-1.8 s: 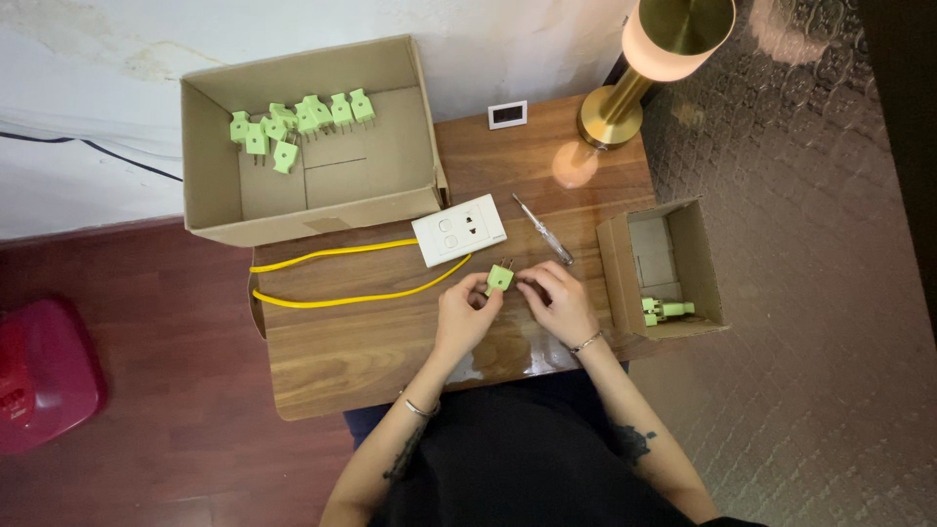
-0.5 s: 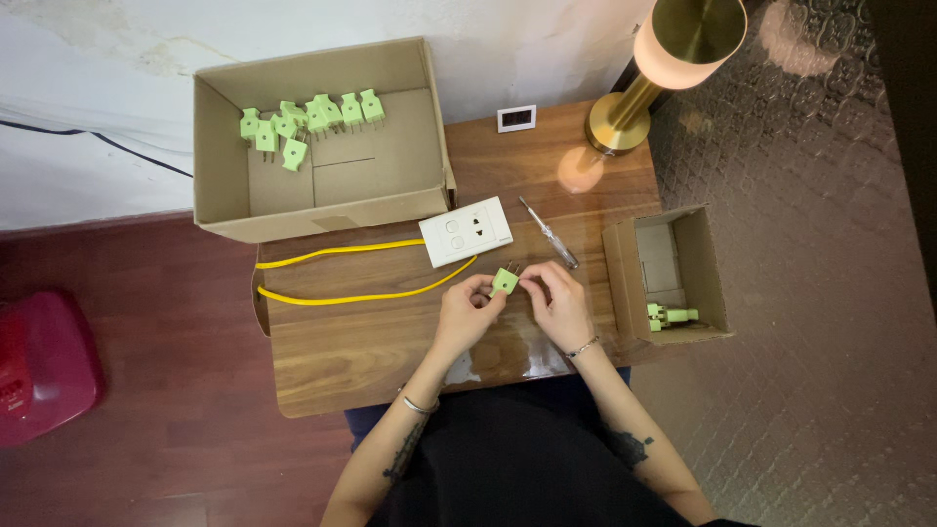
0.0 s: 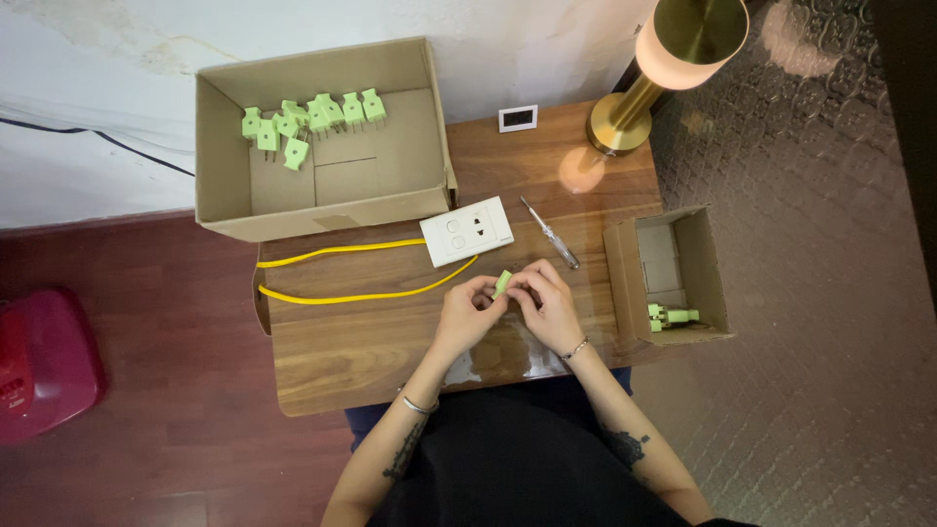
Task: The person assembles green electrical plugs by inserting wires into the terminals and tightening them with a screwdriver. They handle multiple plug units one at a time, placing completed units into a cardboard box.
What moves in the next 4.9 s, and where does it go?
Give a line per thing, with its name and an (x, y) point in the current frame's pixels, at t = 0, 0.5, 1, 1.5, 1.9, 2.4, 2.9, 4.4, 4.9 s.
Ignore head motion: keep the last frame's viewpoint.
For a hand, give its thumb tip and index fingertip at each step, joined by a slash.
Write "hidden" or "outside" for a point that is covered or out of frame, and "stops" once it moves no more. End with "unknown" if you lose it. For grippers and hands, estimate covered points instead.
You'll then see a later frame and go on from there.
clear-handled screwdriver: (552, 236) (552, 236) (552, 236) (551, 235) (549, 255) (543, 304) (542, 307) (537, 300) (536, 300)
right hand: (508, 288)/(508, 288) (510, 288)/(510, 287) (511, 287)/(511, 284) (547, 260)/(563, 237) (553, 271)/(562, 267) (554, 320)/(554, 311) (552, 321)/(549, 312) (544, 310)/(544, 288) (540, 312)/(539, 290)

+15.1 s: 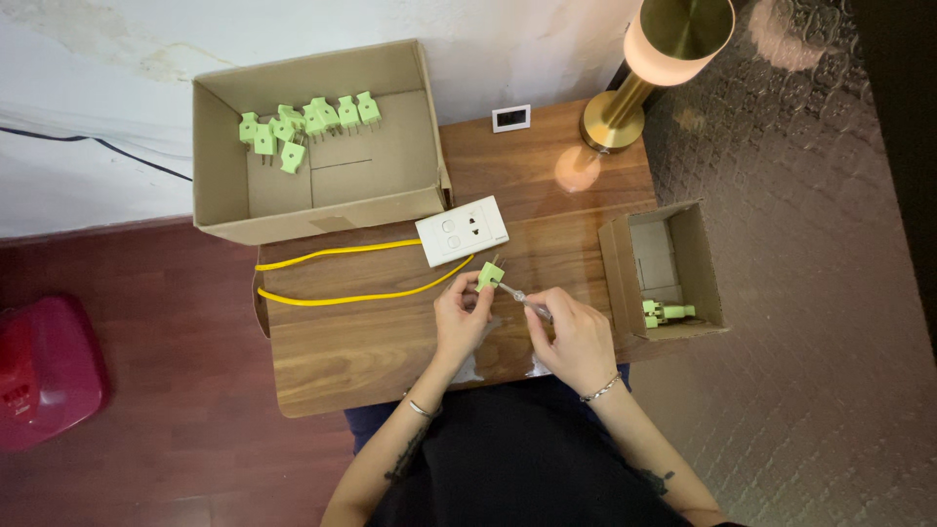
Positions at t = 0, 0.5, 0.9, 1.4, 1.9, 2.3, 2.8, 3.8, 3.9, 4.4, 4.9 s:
right hand: (529, 313)/(531, 306) (530, 299)/(541, 299) (531, 307)/(538, 298) (534, 310)/(537, 302) (530, 308)/(532, 302) (527, 301)/(537, 299) (522, 297)/(536, 297) (529, 304)/(533, 297) (527, 304)/(532, 297) (525, 299)/(535, 296) (520, 296)/(538, 298)

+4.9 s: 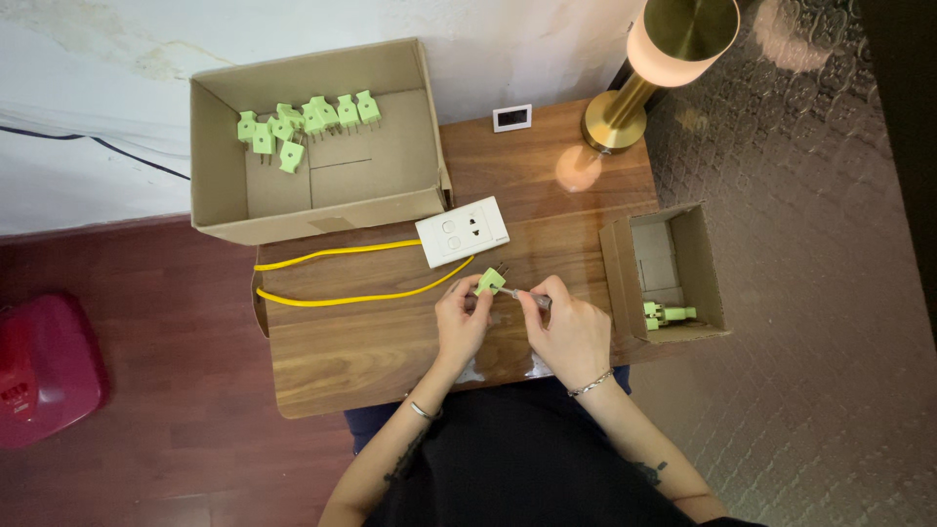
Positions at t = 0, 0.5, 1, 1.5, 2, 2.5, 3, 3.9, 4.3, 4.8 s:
light green electrical plug: (490, 281) (494, 281) (494, 281) (514, 286) (726, 300) hidden hidden (673, 298) stops
clear-handled screwdriver: (527, 296) (535, 295) (552, 263) (537, 251) (548, 260) (548, 255) (544, 253) (535, 254) stops
light green electrical plug: (291, 155) (291, 155) (291, 155) (291, 155) (291, 155) (291, 155) (291, 155) (291, 155) (304, 155) (325, 156)
left hand: (486, 291)/(488, 280) (489, 292)/(490, 280) (490, 291)/(490, 280) (511, 297)/(509, 281) (703, 304)/(697, 299) (676, 306)/(677, 307) (666, 297)/(668, 299) (538, 177)/(531, 172) (297, 134)/(291, 129) (284, 146)/(278, 140)
right hand: (521, 298)/(539, 300) (536, 297)/(546, 299) (555, 273)/(564, 267) (536, 270)/(545, 255) (540, 273)/(552, 252) (547, 274)/(554, 252) (543, 269)/(549, 249) (535, 272)/(539, 250) stops

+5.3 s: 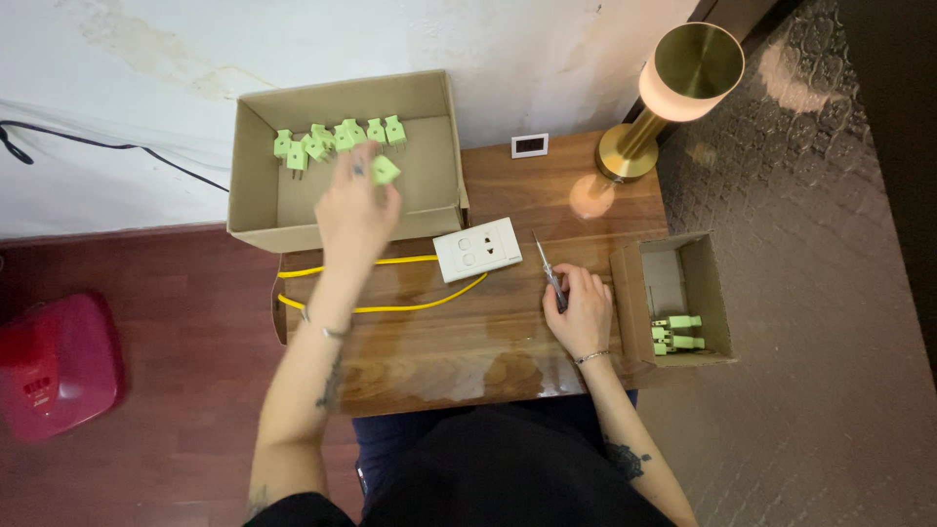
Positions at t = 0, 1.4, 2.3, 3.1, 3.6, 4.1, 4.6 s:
clear-handled screwdriver: (549, 272) (547, 270) (550, 287) (530, 281) (509, 283) (514, 287) (523, 288)
light green electrical plug: (384, 170) (509, 297) (510, 297) (508, 299) stops
left hand: (379, 190)/(373, 145) (510, 310)/(502, 289) stops
right hand: (550, 291)/(555, 271) (546, 285)/(558, 275) (540, 287)/(551, 281) (512, 280)/(527, 280) (495, 288)/(504, 281) (503, 289)/(502, 289) (506, 294)/(516, 281)

